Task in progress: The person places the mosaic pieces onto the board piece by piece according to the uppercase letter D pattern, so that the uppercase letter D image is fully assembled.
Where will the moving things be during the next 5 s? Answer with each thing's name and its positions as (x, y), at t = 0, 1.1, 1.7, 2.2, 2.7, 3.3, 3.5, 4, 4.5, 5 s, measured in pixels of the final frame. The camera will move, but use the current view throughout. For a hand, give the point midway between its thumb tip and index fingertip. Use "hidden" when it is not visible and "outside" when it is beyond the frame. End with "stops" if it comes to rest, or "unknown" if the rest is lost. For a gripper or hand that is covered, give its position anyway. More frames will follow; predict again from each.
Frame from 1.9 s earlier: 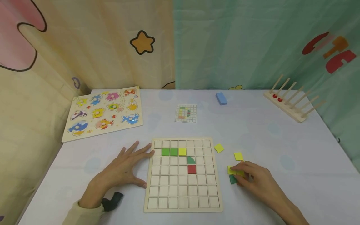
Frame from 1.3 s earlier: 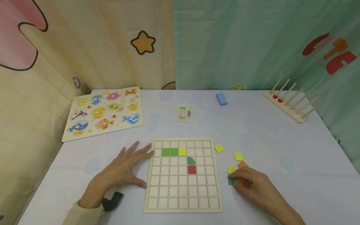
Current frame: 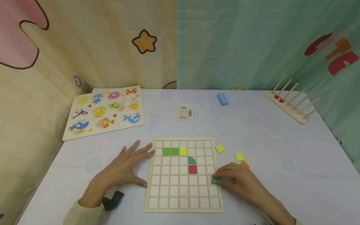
teal quarter-circle tile: (215, 180) (192, 180) stops
right hand: (215, 183) (192, 184) (191, 184) (202, 180) (226, 179) (243, 177) (243, 176) (241, 174) (237, 175) (237, 173)

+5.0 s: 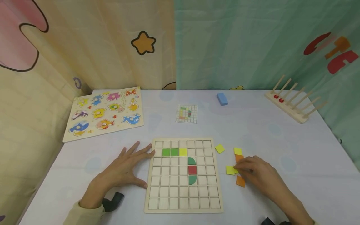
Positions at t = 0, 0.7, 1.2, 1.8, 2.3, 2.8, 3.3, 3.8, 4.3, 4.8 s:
yellow quarter-circle tile: (236, 171) (238, 169) (239, 170) (231, 170) (204, 184) (185, 194) (183, 193) stops
right hand: (236, 173) (235, 174) (237, 174) (229, 175) (201, 189) (182, 197) (179, 197) (179, 198) (187, 195) (212, 187)

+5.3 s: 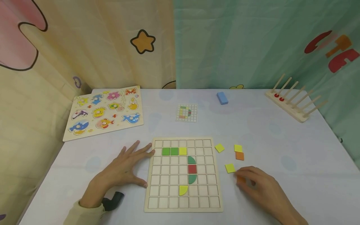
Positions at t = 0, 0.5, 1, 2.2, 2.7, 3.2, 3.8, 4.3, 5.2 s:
orange square tile: (241, 181) (240, 181) (239, 180) (181, 189) (174, 191) stops
right hand: (236, 181) (241, 186) (240, 185) (180, 193) (173, 195) (172, 195) (173, 195) (176, 193) (235, 161)

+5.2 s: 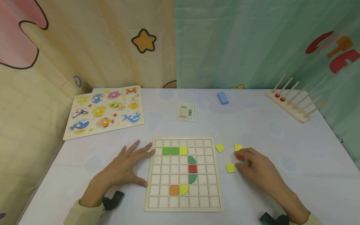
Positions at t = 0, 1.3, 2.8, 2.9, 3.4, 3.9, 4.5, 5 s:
orange square tile: (240, 157) (234, 159) (164, 191) stops
right hand: (235, 161) (233, 163) (163, 194) (163, 195) (164, 194) (175, 188) (210, 177) (229, 171)

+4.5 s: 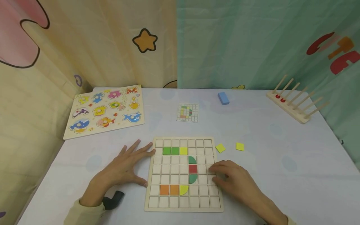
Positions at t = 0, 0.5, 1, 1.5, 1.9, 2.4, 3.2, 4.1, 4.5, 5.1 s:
yellow square tile: (231, 168) (231, 168) (231, 167) (208, 168) (185, 174) (169, 179) (164, 179) stops
right hand: (211, 177) (230, 171) (231, 171) (208, 172) (185, 177) (168, 182) (164, 182) (183, 173) (210, 162) (241, 148)

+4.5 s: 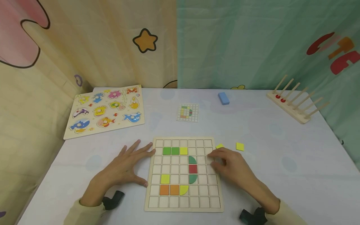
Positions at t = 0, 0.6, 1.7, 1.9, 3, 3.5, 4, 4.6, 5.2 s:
yellow square tile: (240, 146) (240, 147) (212, 152) (203, 156) (166, 169) stops
right hand: (210, 162) (241, 148) (213, 156) (203, 159) (165, 171) (163, 172) (171, 168) (205, 155) (222, 149)

